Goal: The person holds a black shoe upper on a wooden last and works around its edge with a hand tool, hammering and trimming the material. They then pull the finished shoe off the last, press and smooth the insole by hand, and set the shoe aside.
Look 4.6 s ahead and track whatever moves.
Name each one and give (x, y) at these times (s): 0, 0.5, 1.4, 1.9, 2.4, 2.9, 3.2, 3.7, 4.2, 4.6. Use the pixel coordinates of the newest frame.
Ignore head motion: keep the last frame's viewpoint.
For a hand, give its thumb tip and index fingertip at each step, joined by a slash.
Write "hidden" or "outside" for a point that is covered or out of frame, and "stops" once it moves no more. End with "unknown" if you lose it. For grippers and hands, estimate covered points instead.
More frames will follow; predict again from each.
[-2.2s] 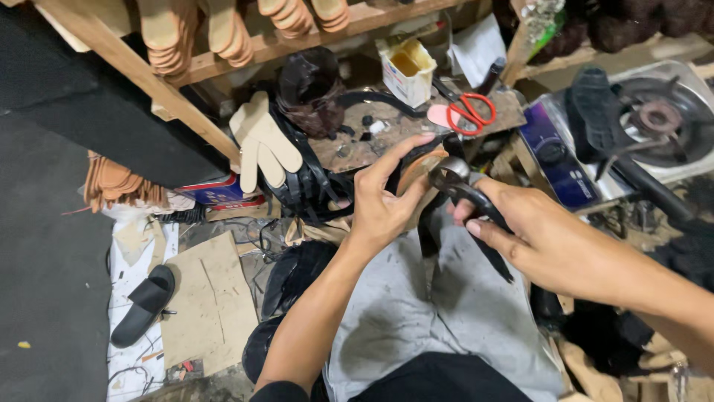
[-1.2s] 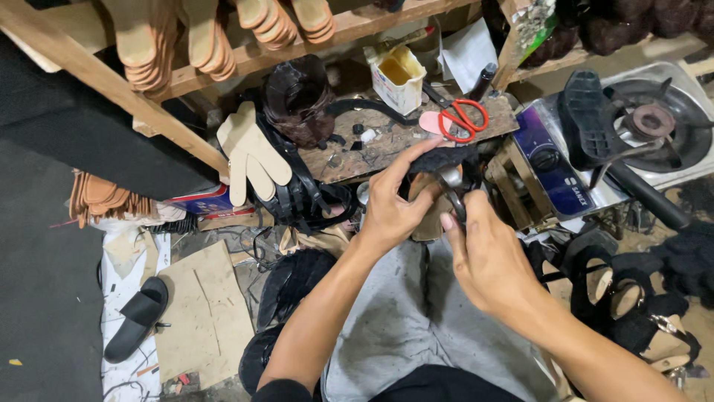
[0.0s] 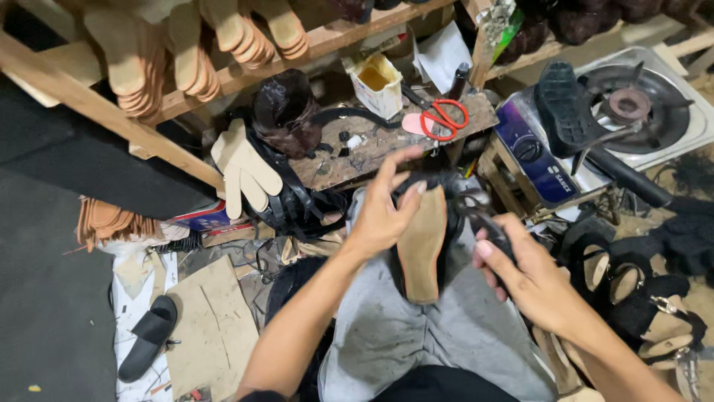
black shoe upper on wooden last: (424, 237) (429, 268) (425, 278) (425, 275) (423, 266) (471, 255) (412, 245) (401, 227) (404, 239) (442, 336)
black metal lasting pincers: (491, 232) (434, 216) (412, 222) (433, 285) (440, 364) stops
left hand: (421, 192)/(417, 154) (425, 226)/(418, 188) (427, 245)/(425, 210) (423, 247)/(416, 214) (403, 241)/(395, 212) (403, 261)/(407, 228) (415, 251)/(401, 223) (374, 208)/(390, 199) (387, 234)/(390, 219) (432, 361)/(420, 290)
right hand: (484, 246)/(482, 244) (456, 241)/(467, 236) (451, 248)/(460, 240) (451, 313)/(464, 309) (497, 294)/(491, 275) (511, 292)/(498, 277) (451, 295)/(458, 250) (461, 274)/(454, 248) (435, 316)/(444, 272) (480, 301)/(463, 291)

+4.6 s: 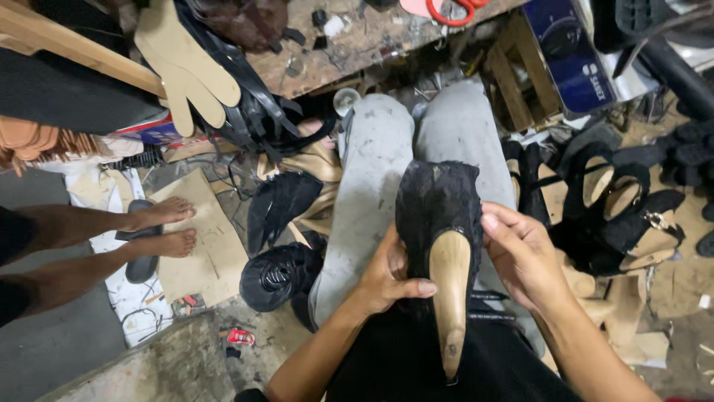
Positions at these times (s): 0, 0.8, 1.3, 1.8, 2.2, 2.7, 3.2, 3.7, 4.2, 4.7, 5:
black shoe upper on wooden last: (443, 259) (449, 278) (451, 279) (449, 281) (456, 250) (451, 330) (441, 321) (440, 267) (501, 286) (482, 267) (449, 231)
left hand: (432, 288)/(421, 208) (408, 237)/(403, 240) (407, 235)/(400, 237) (413, 230)/(404, 238) (418, 202)/(410, 204) (412, 386)/(407, 379) (401, 370)/(399, 366) (407, 241)/(403, 238) (471, 305)/(461, 291) (475, 277)/(463, 232) (452, 244)/(427, 186)
right hand: (489, 222)/(469, 209) (498, 240)/(506, 240) (498, 238)/(506, 239) (497, 238)/(506, 242) (505, 214)/(516, 213) (504, 384)/(494, 383) (489, 367)/(487, 361) (476, 266)/(482, 229) (615, 272)/(508, 193) (591, 192)/(525, 136) (533, 143)/(503, 108)

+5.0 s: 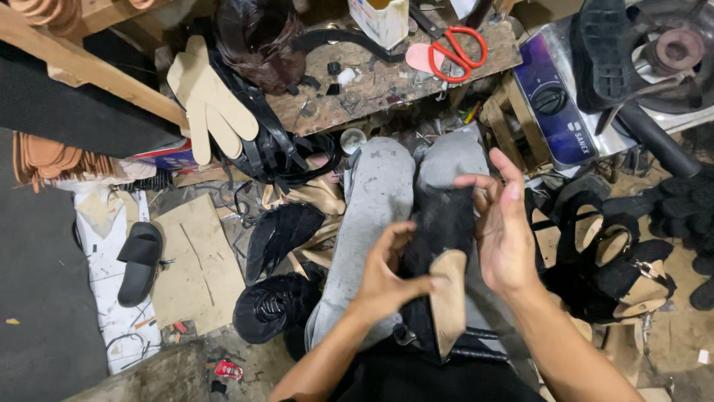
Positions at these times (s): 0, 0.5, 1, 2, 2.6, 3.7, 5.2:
black shoe upper on wooden last: (443, 268) (421, 229) (399, 191) (414, 195) (425, 224) (407, 224) (458, 163)
black metal lasting pincers: (473, 341) (473, 341) (473, 341) (473, 341) (473, 341) (473, 341) (569, 202)
left hand: (446, 281)/(424, 225) (413, 232)/(396, 190) (370, 159)/(377, 150) (374, 190)/(340, 133) (434, 201)/(429, 171) (394, 208)/(397, 178) (462, 167)/(467, 109)
right hand: (519, 191)/(493, 159) (494, 234)/(482, 218) (488, 253)/(473, 231) (504, 242)/(459, 215) (471, 216)/(473, 184) (437, 221)/(451, 193) (496, 215)/(507, 210)

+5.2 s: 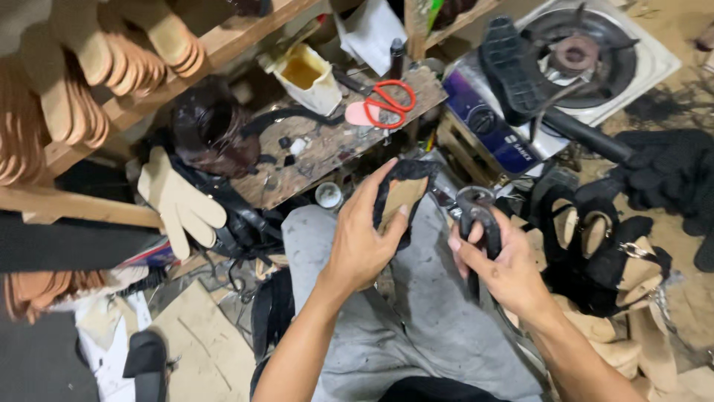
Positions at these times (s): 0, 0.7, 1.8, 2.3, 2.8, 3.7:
black shoe upper on wooden last: (398, 207) (393, 214) (390, 220) (393, 219) (393, 219) (407, 208)
black metal lasting pincers: (480, 229) (437, 191) (454, 249) (453, 250) (455, 247) hidden
left hand: (404, 208)/(391, 158) (405, 213)/(394, 173) (397, 215)/(387, 170) (399, 217)/(388, 173) (399, 218)/(388, 174) (409, 216)/(397, 177)
right hand: (454, 241)/(463, 235) (408, 197)/(423, 185) (435, 266)/(436, 259) (435, 263)/(439, 260) (436, 258)/(445, 260) (561, 75)/(546, 56)

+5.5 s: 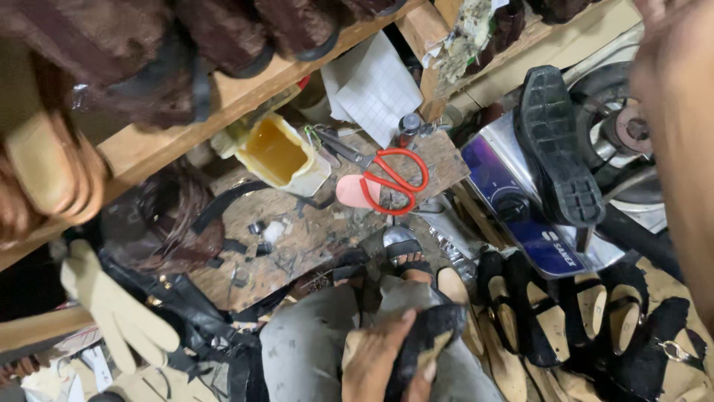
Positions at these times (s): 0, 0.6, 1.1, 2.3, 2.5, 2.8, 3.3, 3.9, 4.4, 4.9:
black shoe upper on wooden last: (424, 348) (418, 363) (403, 367) (407, 354) (400, 369) (396, 370) (401, 366) (401, 370) (405, 385) (404, 397)
black metal lasting pincers: hidden hidden outside (476, 351) (482, 355) (458, 343) (450, 329) (453, 333) (449, 333) (452, 346)
left hand: (425, 361)/(410, 318) (425, 365)/(409, 307) (421, 360)/(399, 307) (423, 354)/(409, 311) (421, 360)/(412, 318) (414, 371)/(410, 317) (407, 354)/(406, 307) (409, 355)/(409, 311) (412, 351)/(415, 308) (417, 354)/(424, 316)

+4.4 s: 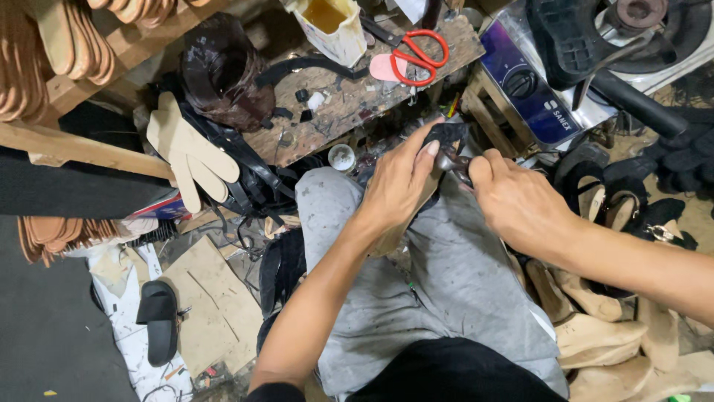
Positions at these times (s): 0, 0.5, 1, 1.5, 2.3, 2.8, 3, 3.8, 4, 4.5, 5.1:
black shoe upper on wooden last: (422, 184) (421, 190) (422, 188) (403, 209) (397, 229) (391, 234) (393, 230) (398, 237) stops
black metal lasting pincers: (460, 170) (462, 174) (479, 174) (447, 333) stops
black-handled cobbler's hammer: (619, 93) (619, 93) (619, 93) (619, 93) (551, 171) (421, 196) (508, 217) (413, 227) (478, 254) (425, 99) (392, 68)
left hand: (430, 150)/(434, 123) (433, 148)/(441, 125) (431, 153)/(435, 126) (399, 154)/(411, 135) (387, 185)/(392, 163) (387, 196)/(377, 166) (391, 196)/(383, 166) (343, 169)/(395, 158) (345, 169)/(401, 162) (358, 173)/(392, 163) (397, 197)/(397, 183)
right hand: (480, 189)/(487, 172) (473, 192)/(483, 175) (461, 197)/(478, 196) (469, 302)/(470, 289) (529, 189)/(537, 188) (419, 217)/(428, 204) (434, 219)/(436, 208) (423, 244)/(428, 222) (438, 259)/(437, 233) (423, 124)/(436, 104) (424, 202)/(428, 191)

